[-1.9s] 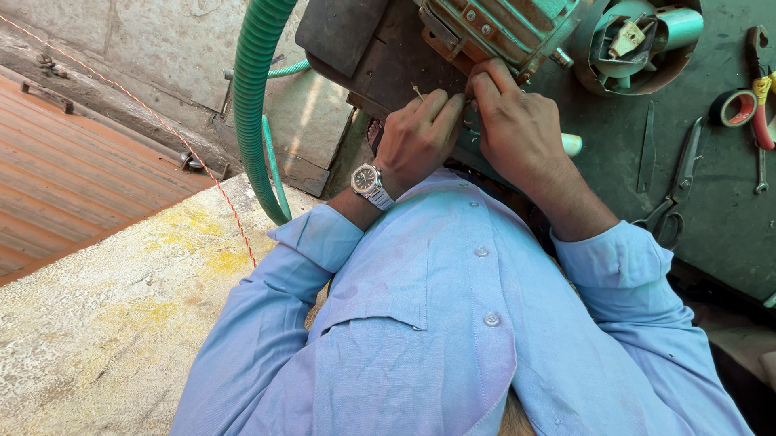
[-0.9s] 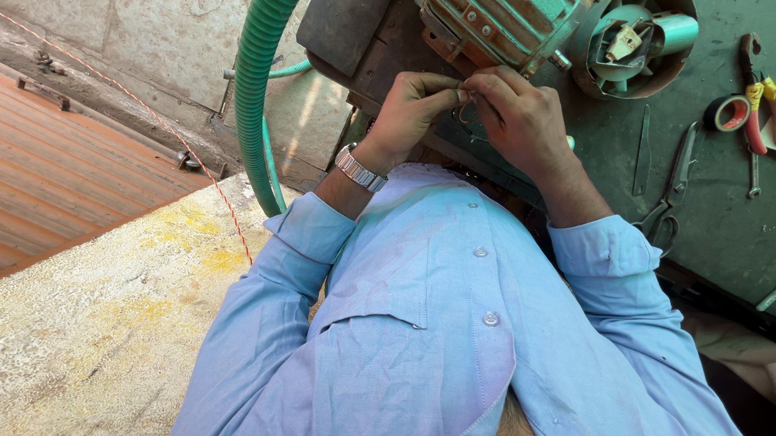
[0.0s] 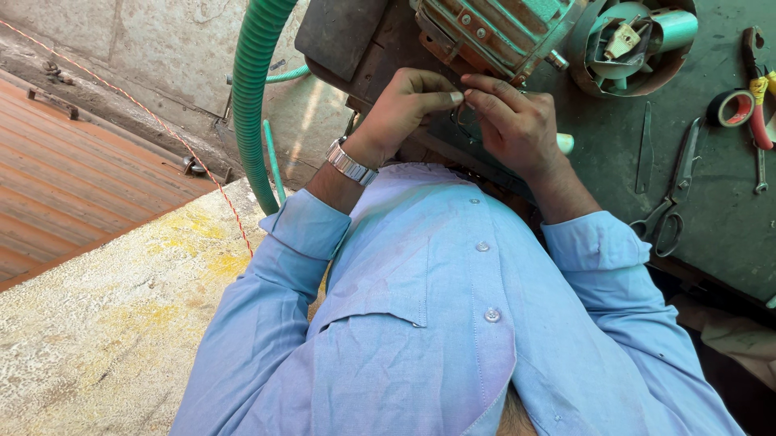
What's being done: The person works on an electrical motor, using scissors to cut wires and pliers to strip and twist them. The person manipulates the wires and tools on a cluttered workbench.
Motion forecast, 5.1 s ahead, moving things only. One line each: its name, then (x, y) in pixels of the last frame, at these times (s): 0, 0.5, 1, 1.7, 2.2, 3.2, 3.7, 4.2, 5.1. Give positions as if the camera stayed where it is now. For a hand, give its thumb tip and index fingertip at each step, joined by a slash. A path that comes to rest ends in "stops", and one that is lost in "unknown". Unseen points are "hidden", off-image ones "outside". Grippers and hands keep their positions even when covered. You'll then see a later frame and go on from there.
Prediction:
left hand: (457, 98)/(461, 104) (457, 98)/(459, 92) (463, 111)/(455, 106) (456, 100)/(459, 101) (453, 120)/(458, 103) (455, 100)/(455, 108) (455, 115)/(463, 94) (459, 98)/(469, 98) (457, 117)/(463, 99)
right hand: (477, 97)/(471, 93) (472, 92)/(472, 90) (475, 94)/(472, 92) (470, 97)/(470, 90) (478, 110)/(472, 92) (476, 101)/(471, 93) (477, 104)/(473, 95) (473, 96)/(486, 83) (479, 111)/(478, 96)

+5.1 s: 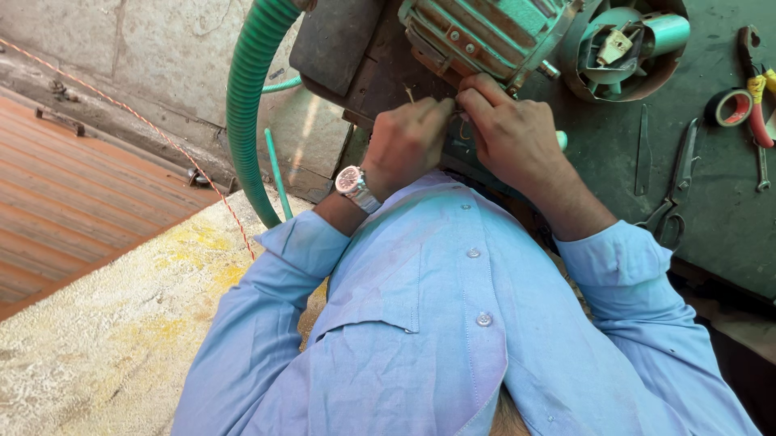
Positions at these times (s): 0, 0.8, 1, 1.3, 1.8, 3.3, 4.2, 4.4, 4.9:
red and yellow handled pliers: (757, 85) (757, 85) (757, 85) (757, 85) outside (495, 129) (517, 90) (508, 92) (494, 105)
thin yellow motor lead wire: (453, 105) (437, 95) (460, 81) (433, 91) (417, 85) (432, 61) (420, 80) (420, 83) (416, 87)
left hand: (447, 122)/(453, 105) (443, 100)/(442, 91) (451, 89)/(449, 81) (447, 95)/(437, 89) (429, 87)/(432, 79) (443, 68)/(446, 74) (430, 85)/(438, 96) (433, 88)/(439, 97) (430, 98)/(436, 101)
right hand: (468, 116)/(466, 102) (472, 101)/(461, 81) (523, 99)/(517, 82) (751, 110)/outside outside/(771, 92) (483, 135)/(488, 106) (543, 78)/(525, 58) (526, 76)/(512, 60) (515, 94)/(503, 77)

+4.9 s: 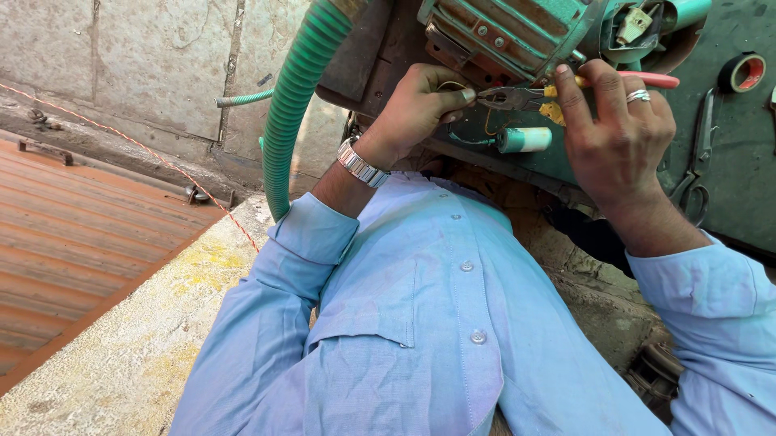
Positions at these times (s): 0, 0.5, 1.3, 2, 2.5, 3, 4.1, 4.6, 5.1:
red and yellow handled pliers: (552, 101) (545, 117) (551, 135) (548, 135) (542, 128) (549, 129) (564, 122) (563, 118) (569, 116)
thin yellow motor lead wire: (457, 84) (459, 87) (455, 84) (455, 82) (459, 81) (459, 77) (459, 82) (460, 79) (472, 80)
white cylindrical capacitor: (525, 139) (525, 139) (525, 139) (525, 139) (507, 140) (513, 139) (515, 187) stops
left hand: (473, 95)/(479, 98) (475, 98)/(471, 104) (466, 92)/(467, 87) (469, 91)/(470, 96) (470, 90)/(466, 106) (472, 93)/(472, 96) (473, 92)/(472, 101) (473, 94)/(470, 100) (481, 90)/(484, 80)
right hand: (578, 89)/(566, 71) (573, 102)/(572, 93) (545, 150)/(547, 150) (532, 142)/(530, 111) (533, 126)/(537, 91) (523, 125)/(533, 102) (562, 116)/(567, 86) (561, 98)/(565, 76) (556, 125)/(570, 99)

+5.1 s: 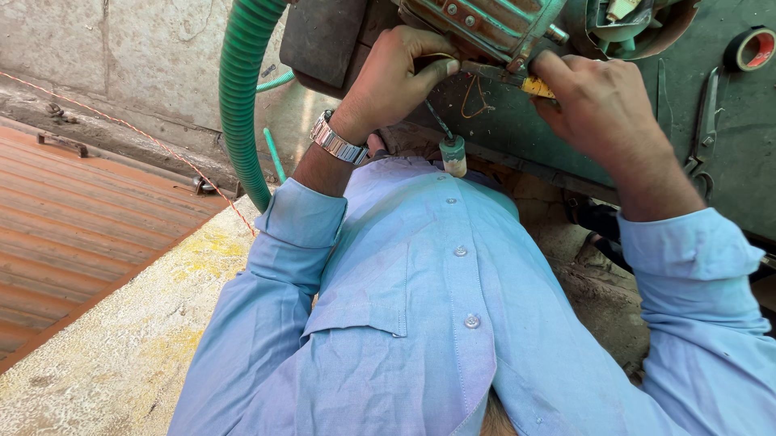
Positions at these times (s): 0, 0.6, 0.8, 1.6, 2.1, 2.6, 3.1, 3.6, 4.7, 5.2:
red and yellow handled pliers: (536, 86) (540, 91) (539, 86) (475, 146) (487, 146) (608, 37) (616, 20) outside outside outside
thin yellow motor lead wire: (446, 56) (438, 56) (435, 55) (438, 50) (441, 46) (440, 52) (446, 62) (442, 33) (436, 24) (434, 21)
green electric pump motor: (480, 16) (480, 16) (480, 16) (480, 16) (480, 16) (480, 16) outside outside hidden hidden
left hand: (455, 66)/(458, 56) (452, 67)/(454, 69) (450, 64)/(454, 73) (450, 52)/(452, 69) (451, 48)/(459, 65) (453, 49)/(461, 62) (460, 61)/(470, 73) (451, 31)/(461, 31) (445, 23)/(457, 33) (440, 16)/(456, 28)
right hand: (538, 104)/(551, 75) (543, 109)/(539, 78) (561, 87)/(560, 53) (448, 145)/(456, 141) (505, 147)/(499, 131) (574, 18)/(574, 25) outside/(582, 2) outside outside outside

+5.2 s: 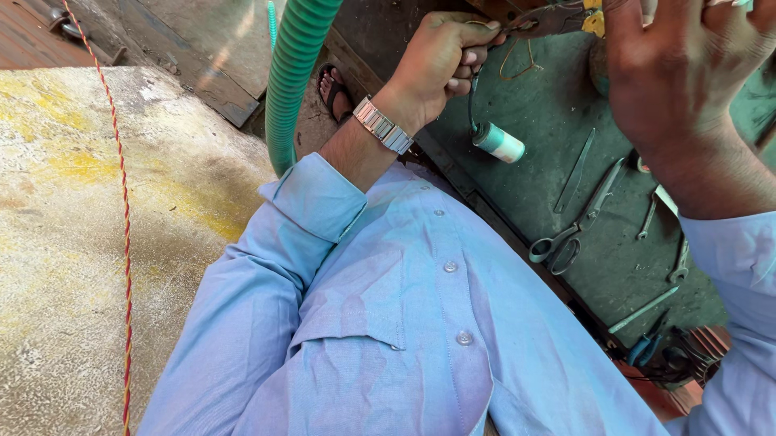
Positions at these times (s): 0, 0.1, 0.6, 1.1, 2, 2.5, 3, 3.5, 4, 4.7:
red and yellow handled pliers: (589, 16) (587, 14) (582, 17) (582, 7) (589, 39) (591, 39) (592, 40) (601, 5) (637, 49) (595, 58)
thin yellow motor lead wire: (483, 22) (481, 21) (484, 24) (505, 30) (498, 30) (499, 32) (501, 33) (510, 27) (496, 20) (495, 10)
left hand: (492, 23)/(498, 43) (492, 22)/(499, 42) (493, 26)/(498, 46) (507, 39)/(508, 21) (501, 27)/(506, 47) (500, 29)/(504, 49) (501, 32)/(505, 52) (517, 36)/(512, 32) (508, 28)/(509, 46) (501, 14)/(503, 21)
right hand: (657, 18)/outside (657, 16)/outside (659, 6)/outside outside (650, 43)/outside (645, 40)/outside (649, 35)/outside (674, 14)/outside (654, 71)/(649, 31) (625, 76)/(630, 28)

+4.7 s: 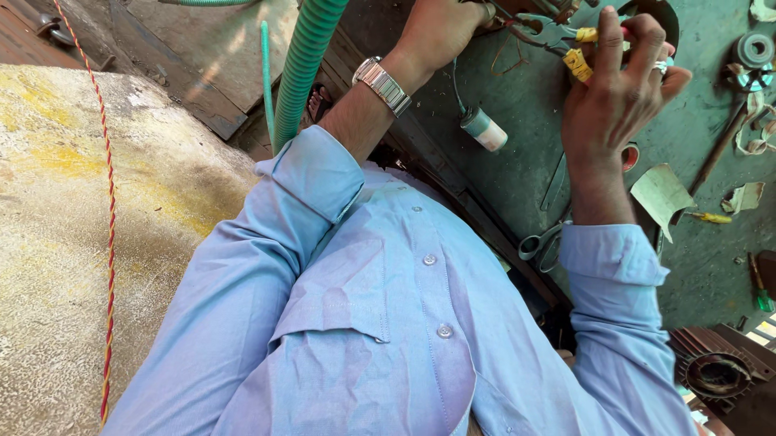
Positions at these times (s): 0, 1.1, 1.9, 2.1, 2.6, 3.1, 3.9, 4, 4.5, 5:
red and yellow handled pliers: (578, 51) (565, 55) (543, 74) (583, 77) (521, 102) (629, 94) (546, 52) (544, 54) (542, 54) (558, 52)
thin yellow motor lead wire: (485, 7) (486, 5) (478, 14) (474, 11) (472, 13) (467, 10) (471, 7) stops
round metal fan cover with parts inside: (633, 36) (633, 36) (633, 36) (633, 36) (633, 36) (723, 2) (675, 16) stops
left hand: (490, 11)/(492, 19) (493, 24)/(491, 14) (487, 24)/(489, 14) (484, 24)/(485, 14) (483, 28)/(483, 31) (482, 23)/(483, 26) (483, 18)/(484, 27) (483, 20)/(483, 30) (489, 15)/(488, 5) (488, 19)/(491, 21)
right hand: (605, 70)/(610, 21) (580, 55)/(593, 35) (543, 107)/(547, 67) (577, 109)/(553, 65) (508, 107)/(496, 109) (611, 85)/(606, 75) (559, 61)/(572, 23) (557, 59)/(568, 23) (534, 61)/(562, 55) (562, 59)/(581, 24)

